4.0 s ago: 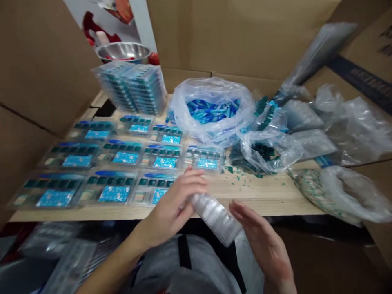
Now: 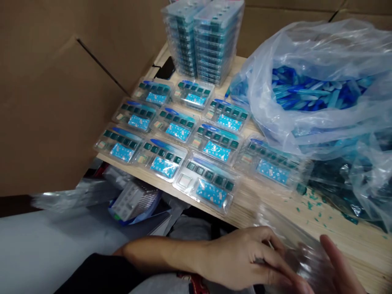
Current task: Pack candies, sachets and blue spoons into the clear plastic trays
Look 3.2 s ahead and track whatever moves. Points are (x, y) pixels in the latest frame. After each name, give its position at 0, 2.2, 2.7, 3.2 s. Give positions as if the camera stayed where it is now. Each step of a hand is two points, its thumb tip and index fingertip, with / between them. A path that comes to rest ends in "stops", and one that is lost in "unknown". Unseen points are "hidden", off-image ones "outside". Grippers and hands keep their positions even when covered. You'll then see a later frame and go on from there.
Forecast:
stack of clear plastic trays: (294, 245) (323, 267) hidden hidden
clear plastic tray: hidden (284, 202) (234, 111) (239, 112)
left hand: (295, 292)/outside (223, 159)/(225, 174) (209, 91)/(212, 98) (228, 114)/(231, 102)

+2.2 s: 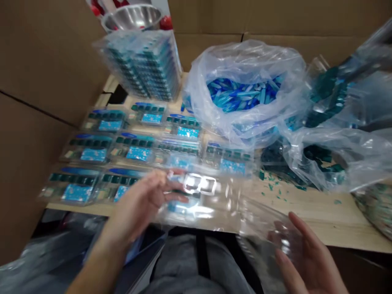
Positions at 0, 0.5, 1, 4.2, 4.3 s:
stack of clear plastic trays: (271, 237) hidden hidden (233, 213) (231, 215)
clear plastic tray: (199, 198) (181, 123) stops
left hand: (167, 170)/(171, 184) (158, 107)/(162, 113) (179, 125)/(179, 113) (221, 213)/(227, 215) (230, 231)/(236, 229)

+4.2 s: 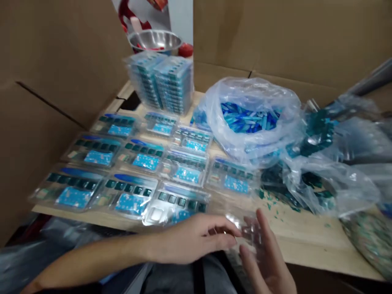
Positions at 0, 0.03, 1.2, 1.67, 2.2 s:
stack of clear plastic trays: (244, 233) (242, 235) hidden hidden (259, 251)
clear plastic tray: hidden hidden (116, 151) (140, 152) (147, 161)
left hand: (235, 232)/(239, 234) (244, 250)/(247, 249) (84, 136)/(93, 143) (121, 137)/(121, 139) (210, 235)/(220, 231)

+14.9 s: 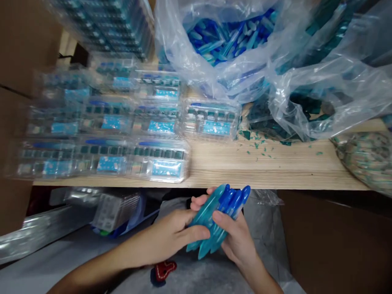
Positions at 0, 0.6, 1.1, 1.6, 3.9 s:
bunch of blue spoons: (217, 219) (218, 200) (210, 182) (203, 179) (221, 199)
blue spoon: hidden (203, 177) (187, 171) (156, 140) hidden
left hand: (211, 230)/(211, 242) (176, 189)/(183, 184) (155, 173)/(166, 165) (138, 141)/(147, 134) (178, 153)/(183, 138)
right hand: (213, 211)/(204, 192) (212, 184)/(210, 174) (199, 175)/(205, 167) (196, 168)/(203, 161) (201, 185)/(203, 179)

